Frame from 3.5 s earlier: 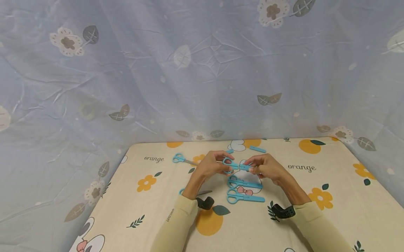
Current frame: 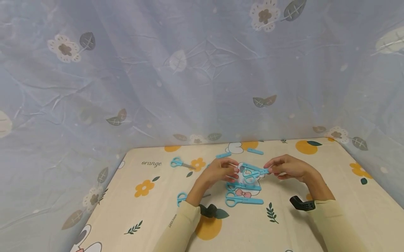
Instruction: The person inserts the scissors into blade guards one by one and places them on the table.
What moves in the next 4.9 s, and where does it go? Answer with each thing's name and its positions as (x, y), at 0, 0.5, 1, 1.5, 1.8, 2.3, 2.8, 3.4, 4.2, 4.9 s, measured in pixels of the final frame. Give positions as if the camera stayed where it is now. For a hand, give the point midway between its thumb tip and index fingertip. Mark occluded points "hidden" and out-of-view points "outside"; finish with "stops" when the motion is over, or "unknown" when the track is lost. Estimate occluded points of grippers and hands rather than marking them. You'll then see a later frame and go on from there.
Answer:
blue scissors with blade guard: (255, 173) (266, 175) (272, 179) (278, 181) stops
left hand: (236, 167) (225, 158) (212, 152) (204, 146) (204, 147) (205, 148) (211, 147) (212, 153) (213, 160) (214, 163)
right hand: (265, 169) (275, 170) (281, 174) (287, 178) (288, 177) (286, 171) (278, 167) (275, 167) (261, 164) (256, 166)

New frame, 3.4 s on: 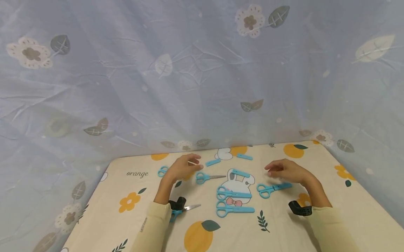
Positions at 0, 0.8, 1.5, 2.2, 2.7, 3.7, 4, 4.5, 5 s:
left hand: (201, 160) (203, 167) (204, 170) (205, 175) (205, 178) (205, 180) (206, 180) (205, 178) (205, 172)
right hand: (265, 172) (251, 170) (246, 172) (237, 174) (237, 174) (237, 170) (238, 169) (241, 170) (241, 168)

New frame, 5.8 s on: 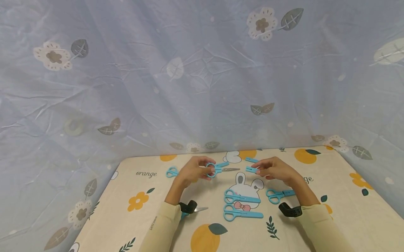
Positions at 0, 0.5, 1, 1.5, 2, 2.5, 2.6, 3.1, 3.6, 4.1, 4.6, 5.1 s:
blue-handled scissors: (221, 170) (221, 170) (222, 170) (222, 171) (223, 171) (224, 172) (224, 172) (225, 173) (227, 172) stops
blue blade guard: (252, 169) (252, 171) (250, 172) (249, 172) (248, 173) (246, 173) (246, 173) (244, 174) stops
left hand: (214, 166) (215, 166) (215, 167) (216, 167) (217, 167) (217, 168) (218, 168) (219, 169) (220, 168) (222, 169) stops
right hand: (253, 170) (252, 170) (251, 171) (250, 172) (248, 172) (247, 173) (247, 173) (245, 174) (243, 174) stops

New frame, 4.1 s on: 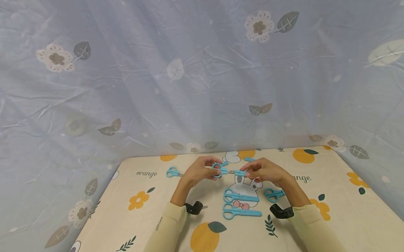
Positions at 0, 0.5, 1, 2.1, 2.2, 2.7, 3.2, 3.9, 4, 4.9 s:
blue-handled scissors: (227, 172) (228, 172) (228, 172) (228, 172) (228, 172) (230, 173) (231, 172) (232, 173) (232, 173) (232, 178)
left hand: (221, 168) (223, 168) (223, 168) (224, 169) (224, 169) (226, 170) (227, 170) (229, 171) (229, 171) (225, 175)

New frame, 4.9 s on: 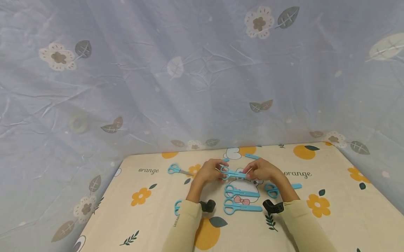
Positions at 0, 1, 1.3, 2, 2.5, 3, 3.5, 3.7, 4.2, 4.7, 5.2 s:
blue-handled scissors: (179, 207) (179, 207) (179, 207) (179, 207) (179, 207) (179, 207) (179, 207) (179, 207) (179, 207) (179, 207) (188, 206)
left hand: (226, 172) (225, 174) (225, 174) (222, 169) (212, 165) (208, 167) (196, 173) (192, 179) (187, 188) (186, 192) (186, 197)
right hand: (244, 175) (245, 178) (245, 179) (247, 174) (254, 171) (257, 170) (259, 167) (258, 165) (253, 158) (251, 155) (249, 156)

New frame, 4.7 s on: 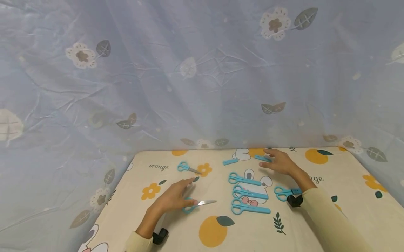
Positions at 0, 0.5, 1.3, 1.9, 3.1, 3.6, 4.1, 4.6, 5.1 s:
blue-handled scissors: (197, 204) (193, 203) (191, 201) (191, 202) (190, 205) stops
blue blade guard: (263, 158) (261, 158) (261, 159) (263, 161) (265, 162) (265, 162) (266, 164) (264, 164) (265, 167)
left hand: (196, 189) (195, 194) (195, 204) (194, 207) (192, 206) (191, 206) (191, 206) (191, 204) (192, 202)
right hand: (261, 156) (259, 158) (258, 160) (263, 162) (268, 163) (270, 164) (270, 165) stops

